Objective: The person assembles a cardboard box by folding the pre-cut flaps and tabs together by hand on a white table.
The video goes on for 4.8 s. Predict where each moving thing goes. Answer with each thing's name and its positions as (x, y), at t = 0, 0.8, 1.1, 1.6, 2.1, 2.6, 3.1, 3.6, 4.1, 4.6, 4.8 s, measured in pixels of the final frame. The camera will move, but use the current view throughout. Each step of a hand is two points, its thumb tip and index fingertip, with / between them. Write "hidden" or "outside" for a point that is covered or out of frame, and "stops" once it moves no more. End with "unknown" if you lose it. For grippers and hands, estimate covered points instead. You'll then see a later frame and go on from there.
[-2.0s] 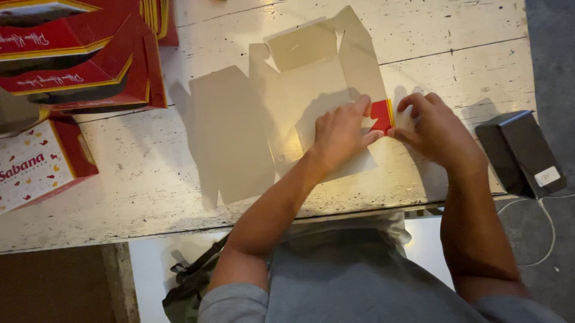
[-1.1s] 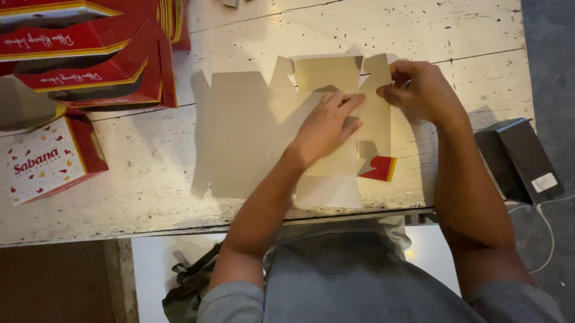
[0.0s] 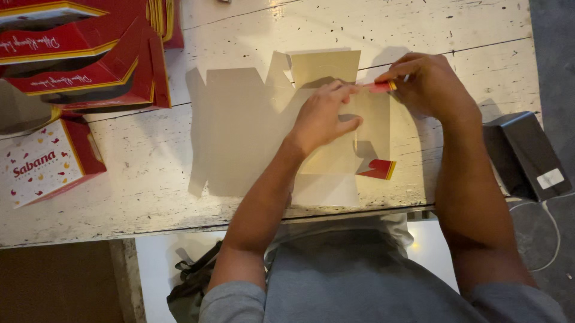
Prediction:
flat die-cut cardboard box blank: (291, 127) (289, 127) (288, 127) (290, 127) (291, 127) (291, 127) (309, 115) (312, 117) (305, 126) stops
left hand: (359, 122)/(358, 91) (358, 124)/(367, 85) (359, 126)/(366, 87) (360, 124)/(363, 84) (360, 120)/(360, 84) (358, 121)/(359, 76) (302, 82)/(281, 45) (304, 82)/(282, 41) (283, 76)/(290, 60) (289, 77)/(287, 80) (292, 88)/(280, 69)
right hand: (392, 86)/(381, 75) (379, 94)/(384, 74) (373, 78)/(383, 75) (382, 77)/(392, 71) (380, 80)/(390, 69) (376, 75)/(392, 66) (403, 58)/(407, 47) (330, 100)/(321, 66) (311, 93)/(307, 75) (314, 97)/(303, 88) (311, 105)/(307, 98)

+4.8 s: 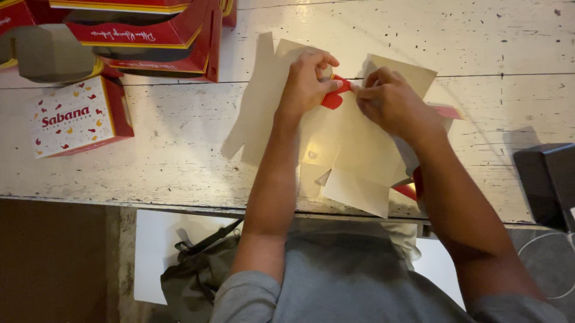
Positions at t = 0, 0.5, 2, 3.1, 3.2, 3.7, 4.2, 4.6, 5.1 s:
flat die-cut cardboard box blank: (343, 124) (345, 123) (343, 125) (365, 89) (366, 86) (369, 77) stops
left hand: (341, 85)/(334, 65) (340, 76)/(332, 61) (337, 74)/(334, 60) (341, 109)/(338, 83) (339, 105)/(338, 80) (329, 104)/(341, 91) (341, 126)/(334, 123) (339, 119)/(328, 106) (344, 130)/(342, 88)
right hand: (360, 104)/(356, 97) (355, 101)/(346, 82) (353, 106)/(346, 84) (355, 150)/(343, 112) (347, 175)/(327, 116) (343, 143)/(338, 137) (357, 96)/(354, 105) (356, 118)/(363, 101) (351, 125)/(365, 97)

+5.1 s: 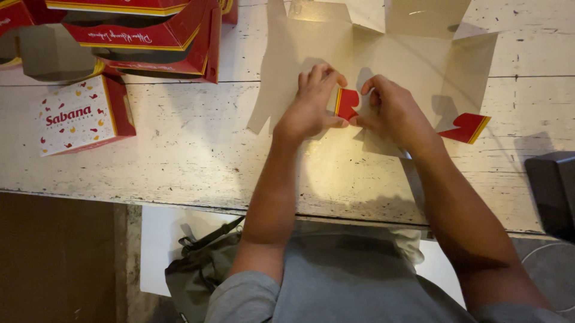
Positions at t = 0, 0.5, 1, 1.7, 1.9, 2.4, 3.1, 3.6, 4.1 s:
flat die-cut cardboard box blank: (372, 72) (368, 72) (366, 73) (386, 69) (386, 69) (387, 69) (395, 67) (396, 67) (394, 60)
left hand: (345, 128)/(343, 85) (338, 123)/(339, 80) (332, 112)/(337, 73) (330, 126)/(332, 80) (330, 126)/(331, 79) (336, 123)/(332, 77) (337, 102)/(330, 73) (336, 90)/(332, 74) (325, 120)/(325, 104)
right hand: (352, 124)/(367, 95) (348, 124)/(363, 94) (345, 125)/(361, 94) (371, 124)/(383, 90) (369, 125)/(383, 85) (345, 150)/(334, 123) (344, 134)/(347, 128) (342, 129)/(346, 127) (345, 120)/(345, 98)

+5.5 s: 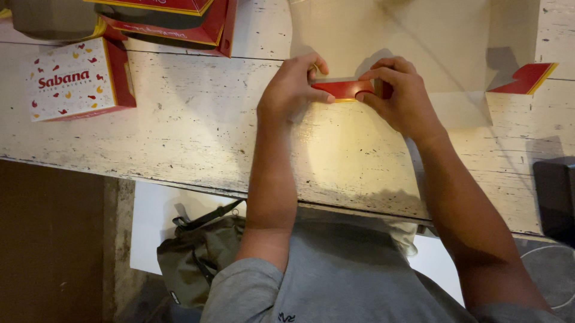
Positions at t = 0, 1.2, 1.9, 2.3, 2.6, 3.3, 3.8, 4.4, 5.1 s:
flat die-cut cardboard box blank: (410, 43) (417, 52) (416, 51) (413, 52) (409, 53) (403, 54) (404, 56) (400, 102) (405, 106)
left hand: (329, 105)/(322, 78) (321, 123)/(326, 111) (327, 96)/(316, 85) (339, 101)/(313, 80) (333, 106)/(308, 79) (343, 102)/(316, 73) (341, 108)/(318, 57) (352, 169)/(324, 117) (325, 118)/(313, 49)
right hand: (360, 99)/(365, 79) (372, 127)/(374, 111) (354, 104)/(375, 82) (355, 104)/(371, 78) (359, 106)/(376, 78) (358, 104)/(372, 81) (355, 95)/(370, 78) (360, 92)/(359, 48) (360, 94)/(354, 52)

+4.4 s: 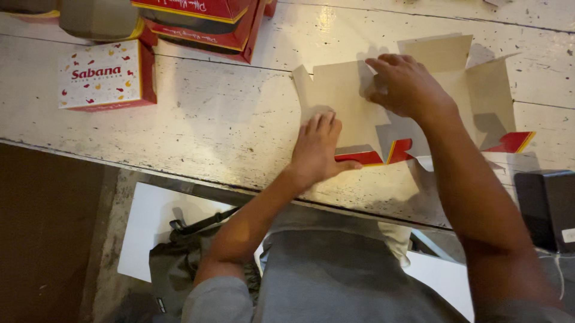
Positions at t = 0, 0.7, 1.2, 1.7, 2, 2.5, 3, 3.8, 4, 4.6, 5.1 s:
flat die-cut cardboard box blank: (406, 108) (410, 113) (402, 111) (414, 106) (416, 106) (419, 107) (420, 110) (423, 109) (422, 106) (415, 102) (397, 91)
left hand: (361, 167)/(336, 119) (336, 121)/(328, 59) (337, 113)/(333, 88) (336, 111)/(339, 85) (340, 109)/(340, 84) (343, 108)/(345, 81) (346, 106)/(341, 78) (301, 147)/(329, 116) (310, 179)/(326, 134) (319, 193)/(330, 154) (326, 160)/(319, 160)
right hand: (369, 98)/(370, 59) (369, 101)/(365, 64) (360, 94)/(358, 79) (364, 101)/(358, 76) (357, 94)/(357, 73) (355, 100)/(357, 73) (353, 102)/(358, 73) (360, 98)/(353, 71) (353, 101)/(343, 69) (348, 173)/(340, 156) (348, 154)/(340, 142)

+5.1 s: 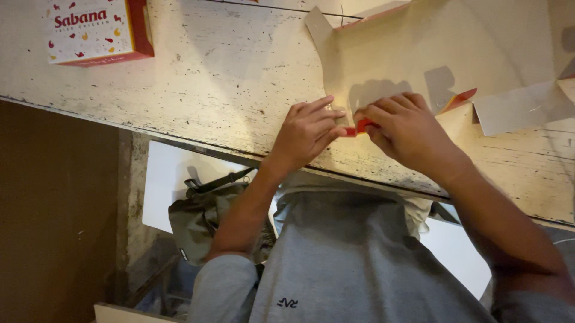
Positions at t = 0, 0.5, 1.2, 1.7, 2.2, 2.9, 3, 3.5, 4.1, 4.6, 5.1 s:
flat die-cut cardboard box blank: (445, 54) (454, 62) (459, 63) (472, 65) (483, 66) (480, 71) (475, 69) (466, 70) (465, 67) (443, 56) (431, 46)
left hand: (343, 135)/(335, 132) (347, 114)/(342, 107) (347, 121)/(345, 94) (344, 32)/outside (341, 39)/(351, 26) (366, 60)/(349, 24) (361, 55)/(345, 20) (338, 53)/outside (379, 93)/(383, 71) (429, 151)/(470, 114) (451, 92)/(454, 54)
right hand: (370, 131)/(362, 116) (353, 133)/(357, 102) (348, 131)/(359, 99) (353, 129)/(363, 99) (350, 127)/(365, 102) (351, 132)/(359, 106) (376, 120)/(389, 97) (556, 110)/outside (554, 117)/outside (551, 111)/(558, 103) (526, 118)/(533, 116)

